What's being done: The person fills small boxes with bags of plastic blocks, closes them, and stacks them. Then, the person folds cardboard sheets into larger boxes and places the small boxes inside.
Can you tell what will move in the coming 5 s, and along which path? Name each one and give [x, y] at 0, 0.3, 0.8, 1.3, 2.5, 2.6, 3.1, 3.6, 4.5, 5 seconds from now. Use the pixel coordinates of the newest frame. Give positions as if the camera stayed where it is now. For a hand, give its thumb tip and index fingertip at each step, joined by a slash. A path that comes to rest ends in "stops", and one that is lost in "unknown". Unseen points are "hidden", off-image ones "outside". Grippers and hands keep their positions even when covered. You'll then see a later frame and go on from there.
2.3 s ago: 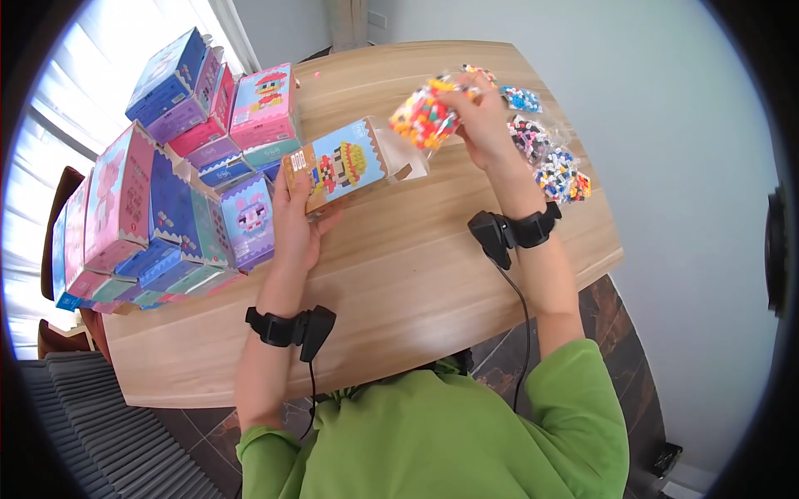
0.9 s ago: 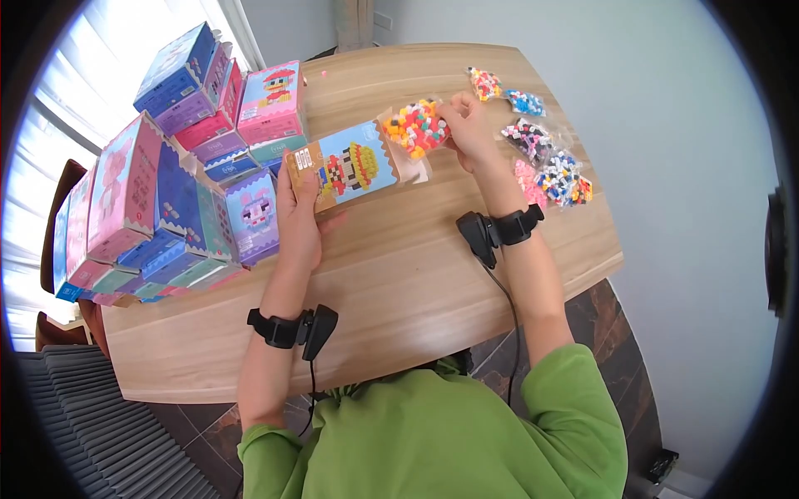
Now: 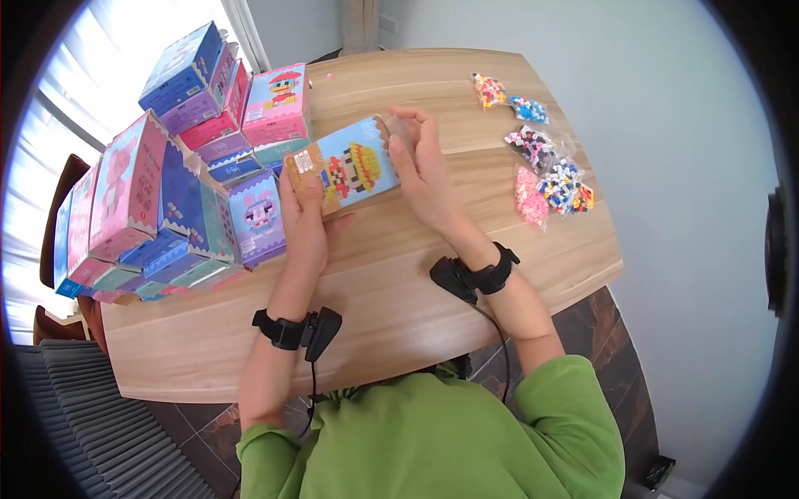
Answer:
blue and brown box with straw-hat figure: [343, 166] [345, 170] [350, 161] [282, 191] [293, 203] [275, 213] [279, 203] [255, 215] stops
pink box with duck figure: [277, 101] [277, 101] [277, 101] [277, 101] [277, 101] [277, 101] [277, 101] [277, 101] [296, 97] [327, 93]
teal box with white scalloped trim: [280, 151] [280, 151] [280, 151] [280, 151] [280, 151] [280, 151] [280, 151] [280, 151] [303, 143] [333, 139]
blue box with white pixel character: [182, 67] [182, 67] [182, 67] [182, 67] [182, 67] [182, 67] [182, 67] [182, 67] [207, 51] [232, 43]
purple box with black-eared character: [200, 102] [200, 102] [200, 102] [200, 102] [200, 102] [200, 102] [200, 102] [200, 102] [222, 88] [247, 81]
bright pink box: [215, 126] [215, 126] [215, 126] [215, 126] [215, 126] [215, 126] [215, 126] [215, 126] [234, 111] [261, 105]
lilac pink box: [223, 147] [223, 147] [223, 147] [223, 147] [223, 147] [223, 147] [223, 147] [223, 147] [243, 131] [271, 125]
dark blue box with white scalloped trim: [235, 166] [235, 166] [235, 166] [235, 166] [235, 166] [235, 166] [235, 166] [235, 166] [255, 147] [279, 143]
light blue box with grey side: hidden hidden hidden hidden hidden hidden hidden hidden [264, 160] [286, 156]
periwinkle box with purple character: hidden hidden hidden hidden [290, 163] [290, 163] [290, 163] [290, 163] [299, 162] [325, 158]
left hand: [312, 172]/[299, 156] [307, 175]/[299, 160] [346, 271]/[335, 232] [259, 221]/[255, 220] [284, 264]/[256, 243] [281, 279]/[253, 259] [284, 210]/[255, 164] [245, 158]/[207, 150] [244, 153]/[209, 148] [258, 153]/[232, 128]
right hand: [395, 137]/[388, 112] [395, 130]/[383, 111] [391, 114]/[372, 110] [329, 148]/[309, 147] [314, 167]/[332, 175] [293, 173]/[309, 184] [300, 158]/[297, 153] [327, 105]/[331, 109] [316, 68]/[302, 82] [340, 67]/[319, 80]

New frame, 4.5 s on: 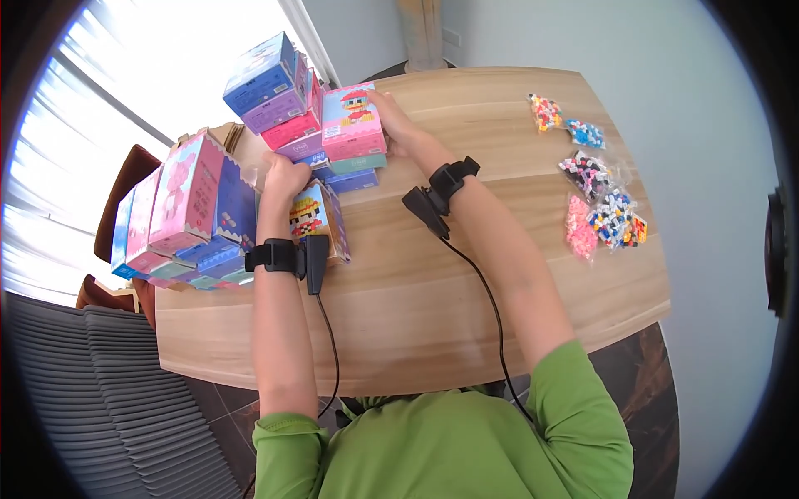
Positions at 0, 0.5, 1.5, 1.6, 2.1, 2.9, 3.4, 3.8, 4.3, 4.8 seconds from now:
pink box with duck figure: [352, 117] [380, 115] [444, 94] [454, 105] [419, 219] [424, 232] [418, 233] [420, 233] [423, 226] [429, 226]
bag of pink blocks: [581, 228] [581, 228] [581, 228] [581, 228] [581, 228] [581, 228] [580, 224] [549, 228] [518, 188] hidden
teal box with white scalloped trim: [358, 162] [386, 160] [412, 138] stops
blue box with white pixel character: [262, 72] [284, 67] [321, 61] stops
purple box with black-eared character: [278, 107] [301, 103] [334, 97] stops
bright pink box: [292, 128] [317, 125] [346, 122] stops
lilac pink box: [301, 147] [327, 144] [354, 140] stops
dark blue box with white scalloped trim: [313, 162] [336, 160] [356, 163] stops
light blue box with grey side: [323, 173] [343, 172] [357, 183] stops
periwinkle box with purple character: [353, 180] [378, 178] [404, 180] stops
left hand: [302, 167]/[270, 160] [314, 169]/[291, 143] [333, 279]/[336, 220] [371, 292]/[343, 216] [384, 208]/[382, 198] [391, 219]/[399, 209] [387, 221]/[397, 210] [389, 223]/[397, 213] [389, 216]/[396, 208] [391, 217]/[397, 204]
right hand: [370, 89]/[358, 102] [392, 90]/[373, 101] [476, 53]/[470, 60] [507, 72]/[500, 84] [477, 210]/[462, 215] [572, 229]/[564, 201] [581, 234]/[569, 212] [558, 234]/[551, 216] [536, 187]/[568, 202] [482, 248]/[481, 196]

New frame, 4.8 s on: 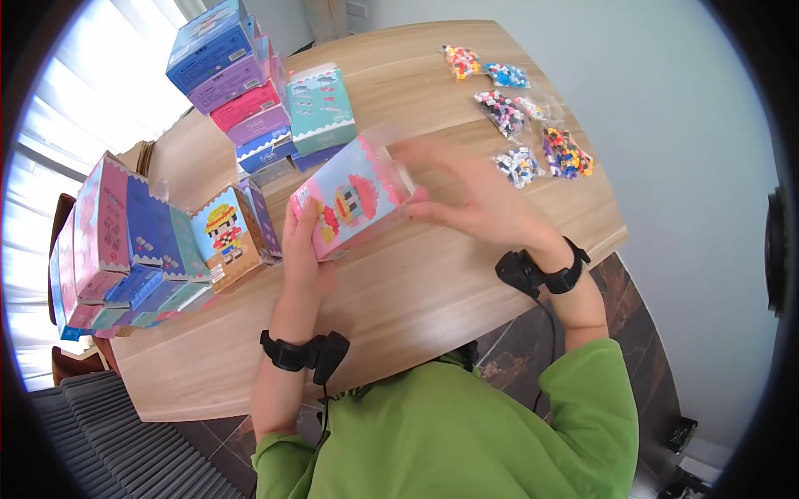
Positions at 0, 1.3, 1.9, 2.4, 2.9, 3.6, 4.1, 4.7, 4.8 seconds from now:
pink box with duck figure: [352, 197] [356, 194] [325, 186] [221, 229] [213, 216] [212, 230] stops
teal box with white scalloped trim: [321, 110] [321, 110] [321, 110] [321, 110] [320, 108] [351, 169] [361, 185] [329, 196] [328, 192]
bag of blue, white and black blocks: [517, 166] [517, 166] [517, 166] [517, 166] [517, 166] [517, 166] [517, 166] [502, 171] [500, 175]
left hand: [310, 198]/[315, 182] [315, 197]/[314, 178] [299, 342]/[293, 308] [243, 279]/[228, 227] [228, 264]/[219, 207] [337, 186]/[318, 163] [331, 196]/[347, 184] [282, 206]/[321, 194] [282, 204]/[319, 192]
right hand: [416, 207]/[403, 150] [397, 150]/[373, 129] [349, 137]/[331, 131] [215, 223]/[221, 183] [303, 80]/[322, 72] [403, 150]/[391, 142] [431, 169]/[406, 118] [507, 171]/[514, 144] [502, 183]/[510, 148]

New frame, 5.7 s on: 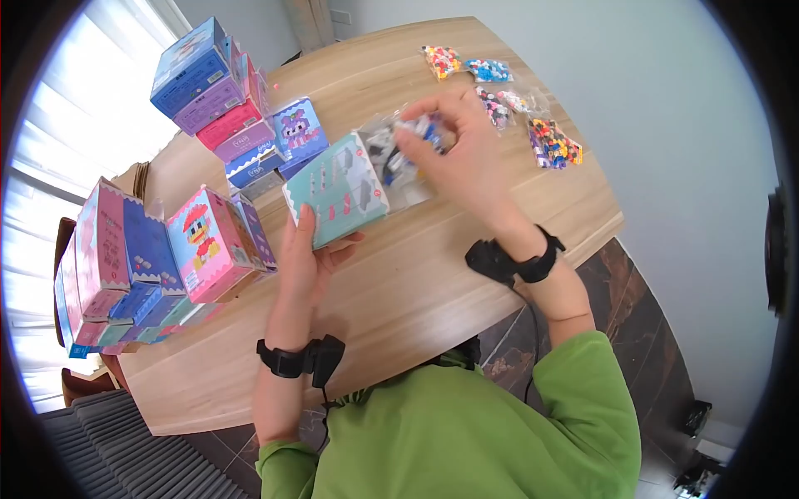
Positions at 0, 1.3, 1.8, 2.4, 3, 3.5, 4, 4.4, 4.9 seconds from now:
teal box with white scalloped trim: [337, 191] [355, 195] [359, 197] [328, 182] [222, 198] [192, 245] stops
left hand: [303, 204]/[329, 197] [313, 208]/[322, 190] [317, 208]/[331, 195] [316, 217]/[312, 196] [313, 300]/[293, 242] [315, 274]/[302, 235] [303, 197]/[236, 197] [285, 187]/[231, 188] [279, 174]/[229, 171]
right hand: [396, 139]/[408, 112] [394, 140]/[372, 128] [402, 139]/[384, 146] [352, 198]/[353, 155] [231, 142]/[260, 132] [183, 178]/[209, 172] [300, 106]/[313, 96] [273, 104]/[280, 96] [287, 117]/[284, 105]

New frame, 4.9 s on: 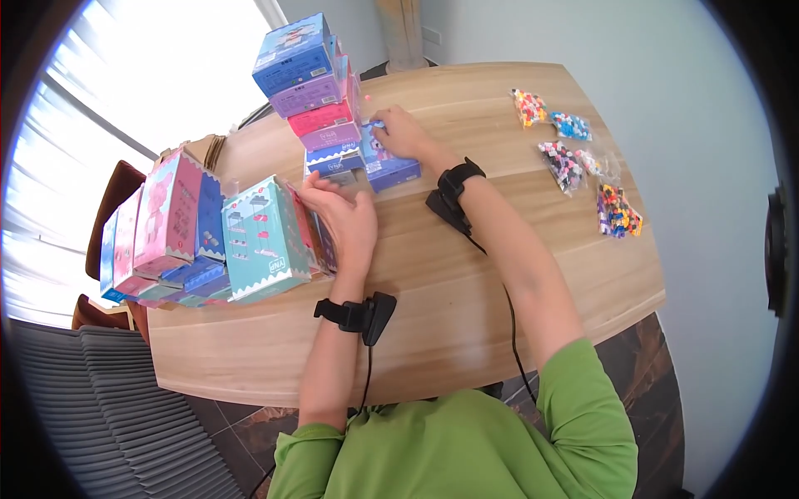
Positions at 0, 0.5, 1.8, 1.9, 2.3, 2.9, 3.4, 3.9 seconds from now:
blue box with white pixel character: [295, 52] [289, 56] [346, 64] [346, 64] [419, 61] [439, 257] [429, 254] [426, 246]
purple box with black-eared character: [308, 94] [305, 95] [366, 103] stops
bright pink box: [322, 119] [325, 115] [391, 141] stops
lilac pink box: [331, 137] [332, 134] [394, 159] stops
dark blue box with white scalloped trim: [335, 160] [342, 152] [399, 179] stops
periwinkle box with purple character: [388, 156] [390, 157] [440, 182] stops
left hand: [361, 189]/[311, 173] [346, 163]/[303, 144] [390, 221]/[327, 168] [382, 204]/[316, 148] [445, 260]/[376, 165] [420, 259]/[401, 210] [409, 263]/[403, 226] unknown
right hand: [374, 133]/[373, 120] [381, 129]/[366, 99] outside [317, 23]/[333, 16] outside/[466, 0] [489, 265]/[497, 208] [501, 257]/[499, 220] [498, 268]/[480, 264]

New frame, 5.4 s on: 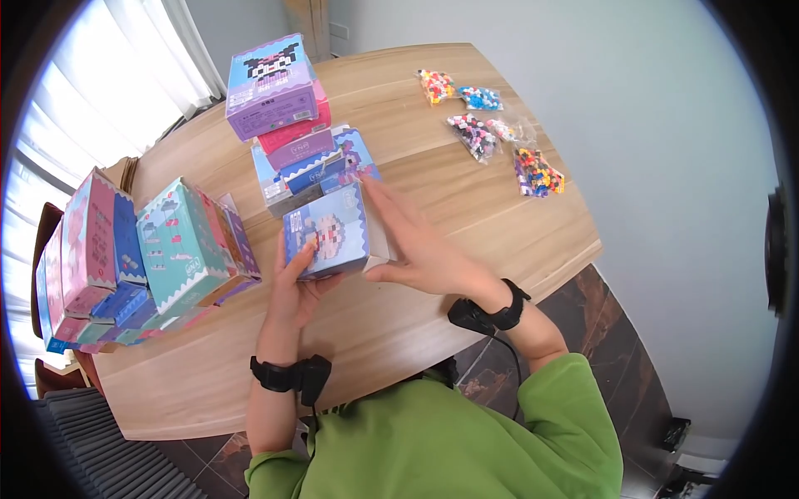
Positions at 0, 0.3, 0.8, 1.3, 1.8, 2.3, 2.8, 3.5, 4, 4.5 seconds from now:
blue box with white pixel character: [327, 232] [323, 231] [318, 226] [315, 223] [304, 221] [304, 224] [305, 226] [321, 225] [315, 223] [297, 219]
bag of black, white and purple blocks: [474, 136] [474, 136] [445, 102] [367, 205] [330, 199] hidden hidden hidden hidden hidden
left hand: [309, 243]/[304, 216] [304, 242]/[301, 217] [297, 242]/[293, 217] [295, 239]/[286, 218] [283, 237]/[282, 218] [288, 240]/[286, 217] [287, 239]/[292, 219] [295, 240]/[278, 212] [290, 239]/[272, 212] [278, 241]/[273, 217]
right hand: [369, 263]/[365, 187] [447, 156]/[446, 113] [466, 116]/[453, 97] [396, 182]/[399, 181] [369, 192]/[377, 166] [364, 254]/[334, 180] [334, 243]/[324, 168] [345, 181]/[326, 167] [328, 245]/[341, 172] [325, 229]/[312, 177]

